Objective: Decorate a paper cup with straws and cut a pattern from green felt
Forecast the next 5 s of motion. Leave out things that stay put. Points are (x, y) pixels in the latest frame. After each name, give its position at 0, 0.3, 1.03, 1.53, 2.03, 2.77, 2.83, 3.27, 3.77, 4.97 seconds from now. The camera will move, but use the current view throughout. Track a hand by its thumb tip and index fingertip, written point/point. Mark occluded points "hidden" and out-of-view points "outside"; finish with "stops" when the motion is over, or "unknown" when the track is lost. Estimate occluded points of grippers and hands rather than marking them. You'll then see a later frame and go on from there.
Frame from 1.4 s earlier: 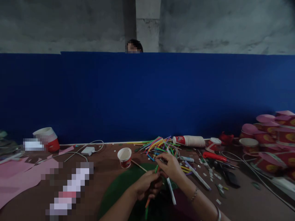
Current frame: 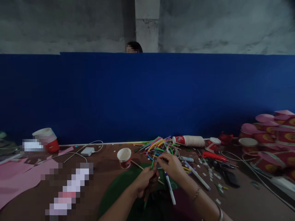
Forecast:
bundle of colored straws: (149, 182) (149, 182) (153, 176) (154, 175) (153, 175) (152, 174) (152, 174) (152, 174) (152, 174) (149, 172)
right hand: (159, 159)/(157, 162) (156, 164)/(156, 169) (159, 165)/(157, 168) (158, 165)/(157, 168) (156, 165)/(157, 167) (159, 168)/(155, 161) (160, 168)/(155, 160) (159, 166)/(155, 159) (159, 167)/(155, 163) (161, 167)/(154, 158)

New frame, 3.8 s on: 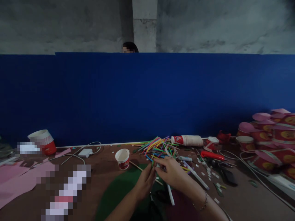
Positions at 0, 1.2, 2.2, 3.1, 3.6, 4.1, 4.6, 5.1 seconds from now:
bundle of colored straws: (150, 175) (148, 173) (147, 194) (146, 187) (146, 185) (146, 185) (147, 186) (147, 192)
left hand: (156, 168)/(161, 168) (154, 162)/(155, 171) (166, 180)/(164, 197) (157, 165)/(156, 175) (156, 166)/(156, 172) (155, 161)/(156, 173) (155, 163)/(155, 177) (164, 175)/(162, 191)
right hand: (157, 167)/(153, 164) (159, 167)/(152, 158) (158, 169)/(152, 165) (155, 164)/(152, 161) (159, 169)/(155, 162) (161, 170)/(156, 161) (166, 171)/(155, 165) (160, 169)/(151, 161)

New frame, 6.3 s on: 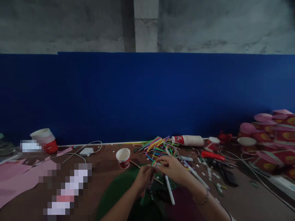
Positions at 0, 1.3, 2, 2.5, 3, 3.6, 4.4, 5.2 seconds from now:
bundle of colored straws: hidden (145, 181) (145, 182) (146, 187) (146, 186) (143, 181) (140, 171) (130, 169)
small clear tape roll: (158, 166) (158, 167) (158, 167) (158, 167) (156, 165) (157, 166) (152, 165) (146, 172)
black-handled scissors: (158, 196) (158, 196) (158, 196) (158, 196) (158, 196) (158, 196) (158, 196) (171, 191)
right hand: (158, 166)/(154, 163) (161, 171)/(155, 164) (163, 172)/(154, 164) (161, 171)/(152, 161) (157, 166)/(152, 159) (156, 167)/(153, 161) (162, 175)/(158, 169) (180, 196)/(166, 189)

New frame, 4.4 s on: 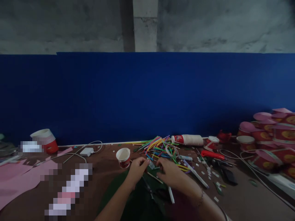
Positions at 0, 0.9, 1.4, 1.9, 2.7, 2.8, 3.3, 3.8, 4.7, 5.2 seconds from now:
bundle of colored straws: (140, 171) (130, 168) (132, 169) (132, 168) (139, 178) (139, 178) (139, 177) (144, 181) (145, 177) (151, 175)
small clear tape roll: (152, 165) (145, 172) (150, 180) (149, 179) (148, 167) (148, 167) (149, 164) (150, 163) hidden hidden
black-handled scissors: (157, 193) (171, 190) (161, 176) (160, 175) (158, 168) (156, 169) (156, 164) (160, 162) hidden hidden
left hand: (150, 160)/(148, 166) (142, 167)/(144, 166) (146, 172)/(149, 170) (145, 167)/(147, 167) (149, 164)/(146, 163) (149, 164)/(146, 163) (147, 163)/(145, 156) (149, 164)/(148, 159) (151, 165)/(145, 154) (154, 168)/(150, 167)
right hand: (161, 174)/(158, 168) (180, 195)/(166, 188) (171, 184)/(161, 177) (170, 179)/(163, 176) (162, 175)/(158, 167) (160, 174)/(157, 166) (157, 169)/(154, 159) (164, 169)/(162, 162) (147, 161)/(146, 164) (151, 158)/(153, 161)

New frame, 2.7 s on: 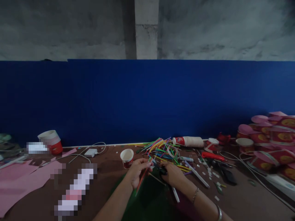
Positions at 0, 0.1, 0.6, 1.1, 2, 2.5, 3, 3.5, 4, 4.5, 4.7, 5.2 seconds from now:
bundle of colored straws: (143, 177) (143, 177) (143, 176) (148, 180) (149, 177) (155, 175) (158, 170) (157, 170) (155, 171) (154, 173) (153, 173) (144, 171)
small clear tape roll: (152, 167) (152, 167) (152, 164) (154, 163) hidden hidden hidden hidden hidden hidden hidden (156, 161)
black-handled scissors: (160, 169) (159, 169) (158, 164) (162, 163) hidden hidden hidden hidden hidden hidden hidden (164, 164)
left hand: (152, 164)/(150, 163) (153, 164)/(150, 164) (151, 163)/(148, 157) (153, 164)/(151, 159) (155, 165)/(148, 155) (157, 168)/(153, 167) (158, 167)/(156, 160) (155, 164)/(156, 159) (153, 158)/(153, 162) (155, 162)/(155, 160) (155, 161)/(154, 161) (149, 157)/(148, 160)
right hand: (165, 175)/(161, 167) (163, 175)/(160, 166) (160, 170)/(157, 160) (166, 170)/(165, 163) (150, 161)/(150, 164) (154, 158)/(156, 161) (158, 152)/(159, 155) (159, 151)/(159, 156) (155, 156)/(152, 153) (153, 165)/(148, 154) (153, 164)/(149, 154) (164, 168)/(165, 163)

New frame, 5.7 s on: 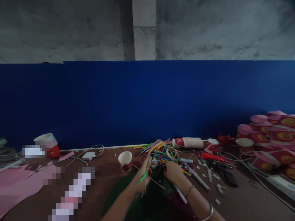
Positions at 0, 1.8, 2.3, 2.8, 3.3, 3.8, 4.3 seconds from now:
bundle of colored straws: (146, 174) hidden hidden hidden (143, 165) (145, 169) (147, 172)
black-handled scissors: (163, 167) (151, 173) (151, 172) (148, 174) (151, 172) (161, 156) (165, 174)
right hand: (166, 172)/(164, 166) (148, 169)/(148, 171) (146, 170)/(146, 169) (143, 176)/(145, 172) (144, 167)/(147, 169) (156, 157)/(157, 156) (169, 177)/(166, 171)

